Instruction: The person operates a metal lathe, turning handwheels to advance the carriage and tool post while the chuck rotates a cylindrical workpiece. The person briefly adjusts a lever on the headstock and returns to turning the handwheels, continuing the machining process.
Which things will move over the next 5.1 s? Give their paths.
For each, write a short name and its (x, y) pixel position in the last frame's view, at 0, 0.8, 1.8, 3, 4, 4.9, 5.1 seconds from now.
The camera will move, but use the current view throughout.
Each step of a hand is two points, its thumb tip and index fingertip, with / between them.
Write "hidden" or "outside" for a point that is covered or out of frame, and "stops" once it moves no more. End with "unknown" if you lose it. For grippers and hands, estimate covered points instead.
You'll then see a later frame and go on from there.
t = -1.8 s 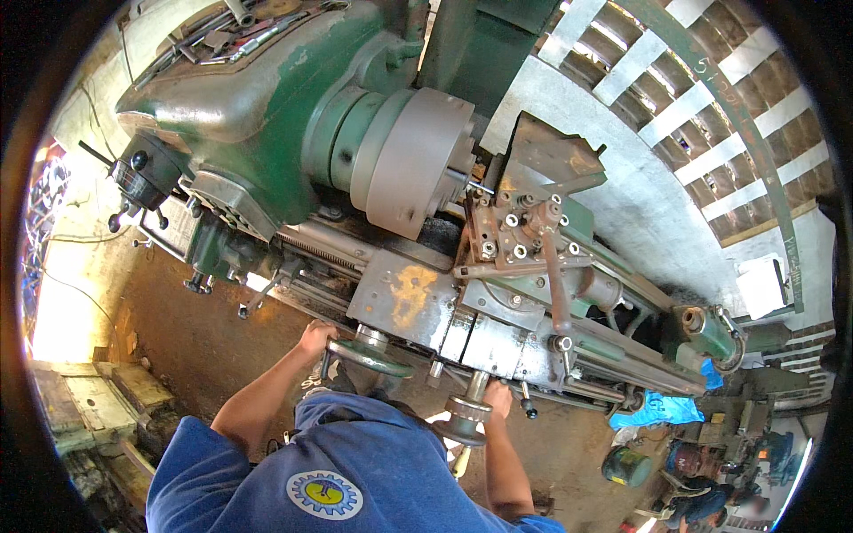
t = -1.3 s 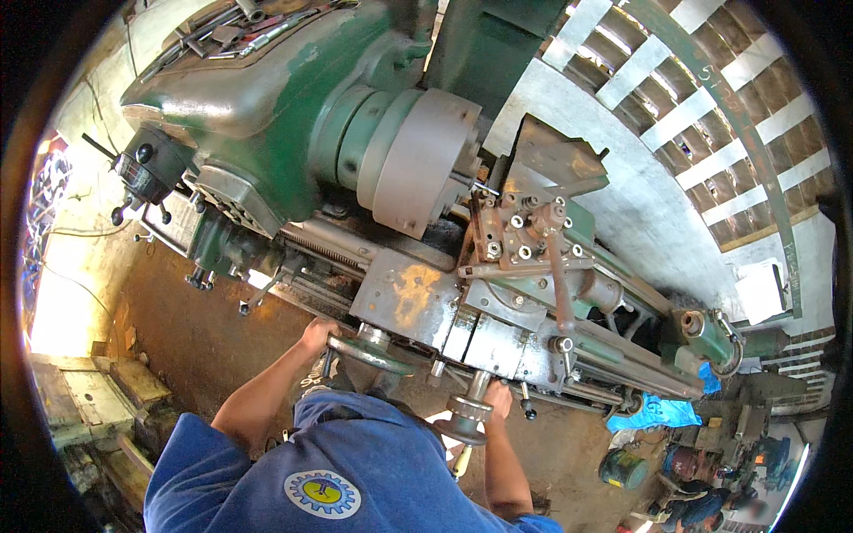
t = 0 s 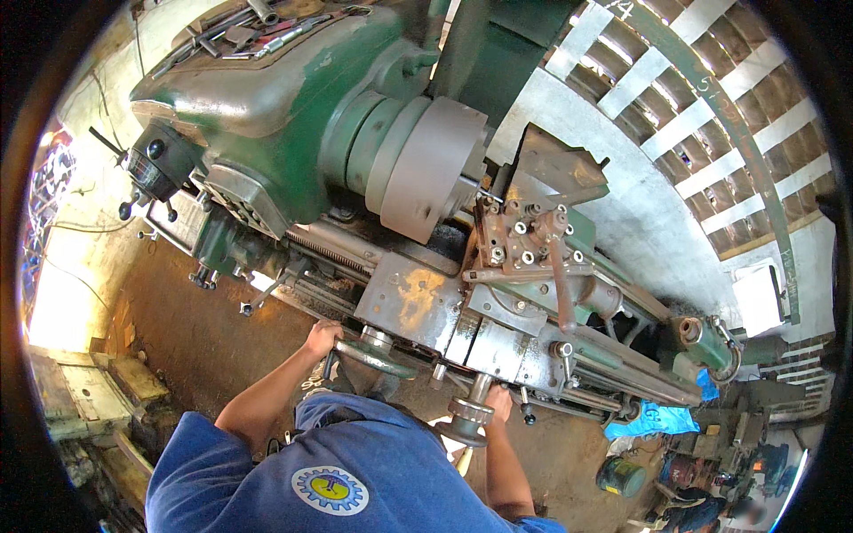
lathe carriage with tool post: (493, 276) (493, 275) (493, 276) (496, 276) (502, 289) (484, 304) (484, 304)
left hand: (339, 337)/(338, 338) (336, 331)/(342, 337) (334, 322)/(352, 349) (325, 324)/(338, 360) (384, 372)/(383, 373) (261, 325)/(243, 313) (270, 306)/(260, 303)
right hand: (493, 389)/(492, 396) (489, 395)/(491, 396) (490, 393)/(490, 397) (494, 420)/(499, 415) (445, 482)/(444, 482) (421, 434)/(420, 429) (403, 389)/(401, 384)

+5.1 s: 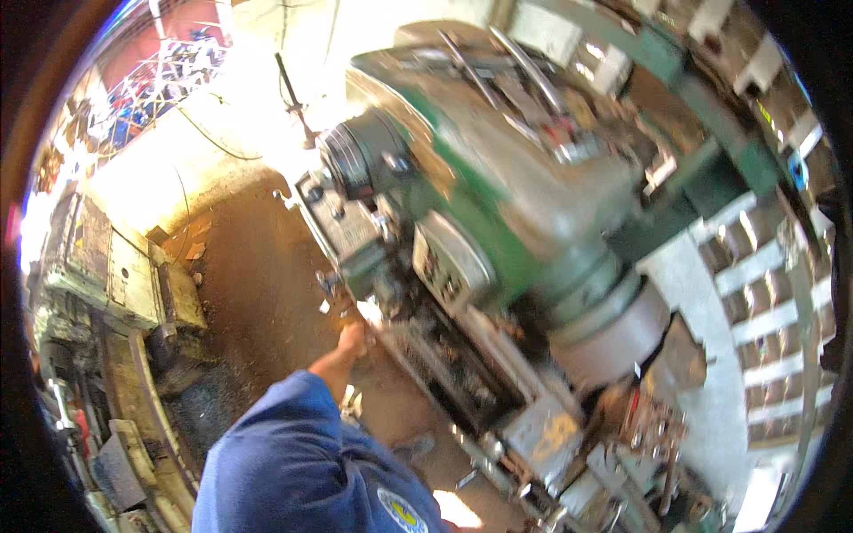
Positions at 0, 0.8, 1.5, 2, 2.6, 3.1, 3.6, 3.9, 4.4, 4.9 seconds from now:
small feed gear lever: hidden (349, 151) (348, 153) (347, 148) (341, 144) (336, 140) (339, 140) stops
left hand: (374, 342)/(365, 332) (270, 315)/(267, 320) (360, 149)/(339, 140) (356, 144)/(345, 132) (359, 156)/(349, 145) (347, 155)/(335, 140) (346, 152)/(337, 134) (351, 155)/(339, 139) (354, 156)/(342, 150) (354, 154)/(339, 148)
right hand: (457, 471)/(457, 466) (406, 383)/(407, 381) (400, 397)/(401, 398) (400, 404)/(400, 406) (398, 436)/(400, 439) (502, 397)/(509, 404) (643, 297)/(674, 322) (649, 306)/(677, 323) (656, 317)/(681, 327) (656, 317)/(682, 325)

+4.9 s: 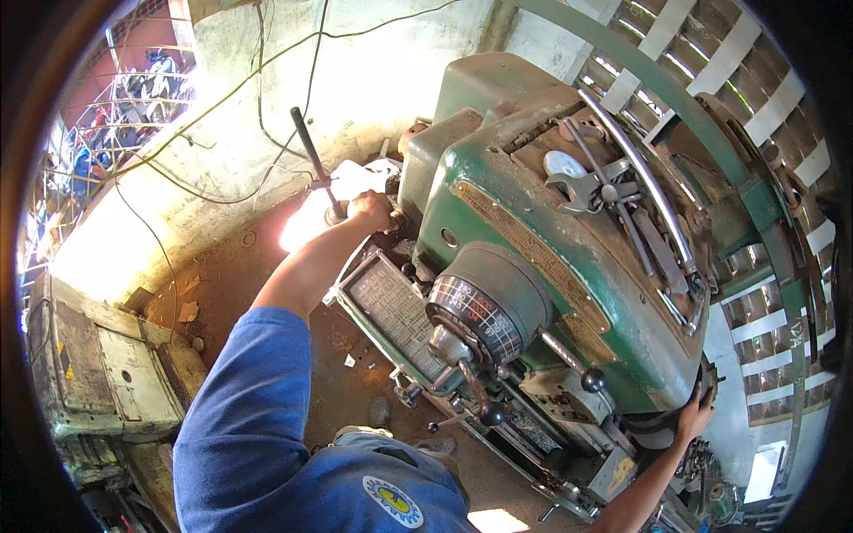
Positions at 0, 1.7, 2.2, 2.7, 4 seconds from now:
round lathe chuck: (673, 417) (678, 418) (703, 416) stops
speed selector lever with black ball knob: (577, 366) (577, 366) (577, 366) (573, 356) (561, 292)
small feed gear lever: (382, 213) (362, 209) (369, 208) stops
left hand: (398, 230)/(375, 221) (378, 221)/(364, 201) (379, 225)/(362, 201) (381, 225)/(364, 203) (382, 229)/(369, 206)
right hand: (699, 386)/(714, 385) (697, 388)/(711, 388) (693, 420)/(693, 422) (619, 346)/(584, 366) (563, 257)/(551, 292)

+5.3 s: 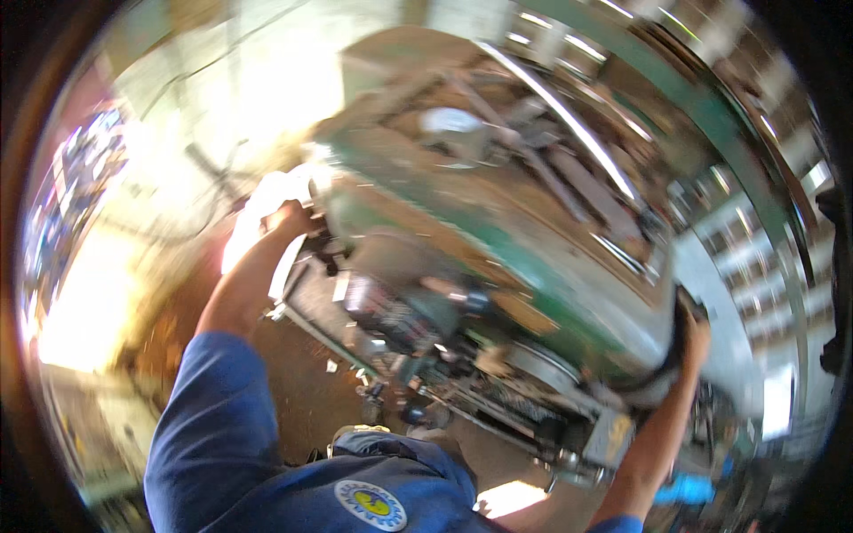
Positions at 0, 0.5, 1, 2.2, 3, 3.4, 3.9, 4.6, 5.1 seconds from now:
speed selector lever with black ball knob: (460, 296) (460, 296) (460, 296) (460, 296) (459, 278) (500, 331) (507, 346) stops
left hand: (317, 228)/(301, 218) (325, 229)/(303, 226) (319, 231)/(314, 223) (338, 235)/(336, 222) (521, 273)/(489, 294) (540, 346)/(517, 344) (399, 341)/(394, 321) (427, 429)/(406, 421) (396, 431)/(376, 420)
right hand: (683, 304)/(694, 311) (687, 301)/(690, 309) (687, 299)/(691, 310) (669, 375)/(688, 379) (518, 381)/(558, 363) (522, 378)/(556, 361) (523, 374)/(553, 362) stops

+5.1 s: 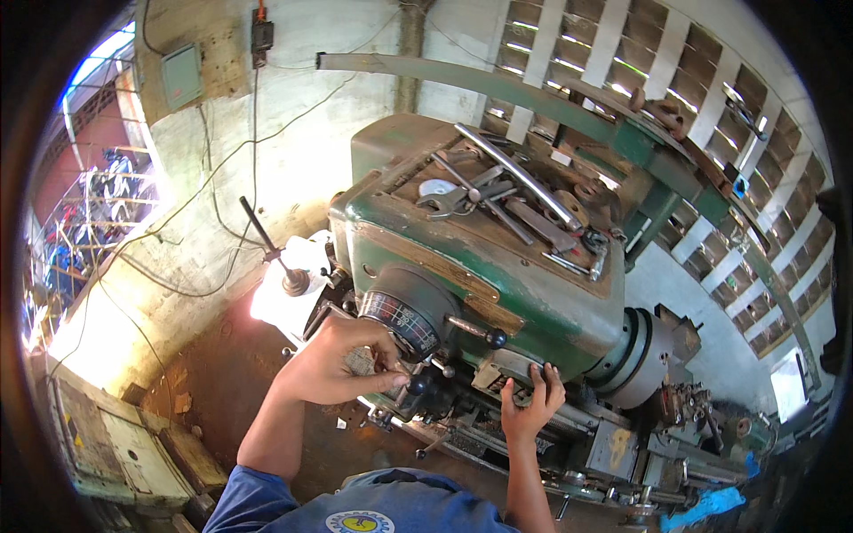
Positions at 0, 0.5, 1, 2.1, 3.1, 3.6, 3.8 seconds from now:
large carriage handwheel: (576, 490) (576, 490) (576, 490) (576, 490) (576, 490) (568, 486) (557, 485)
left hand: (402, 378)/(388, 368) (394, 492)/(384, 478) (390, 501)/(383, 495) (429, 457)/(417, 451) (427, 459)/(424, 449) (553, 506)/(539, 505) (556, 504)/(545, 506)
right hand: (516, 382)/(534, 368) (510, 380)/(531, 367) (505, 379)/(526, 364) (503, 378)/(531, 367) (498, 455)/(514, 442) outside outside

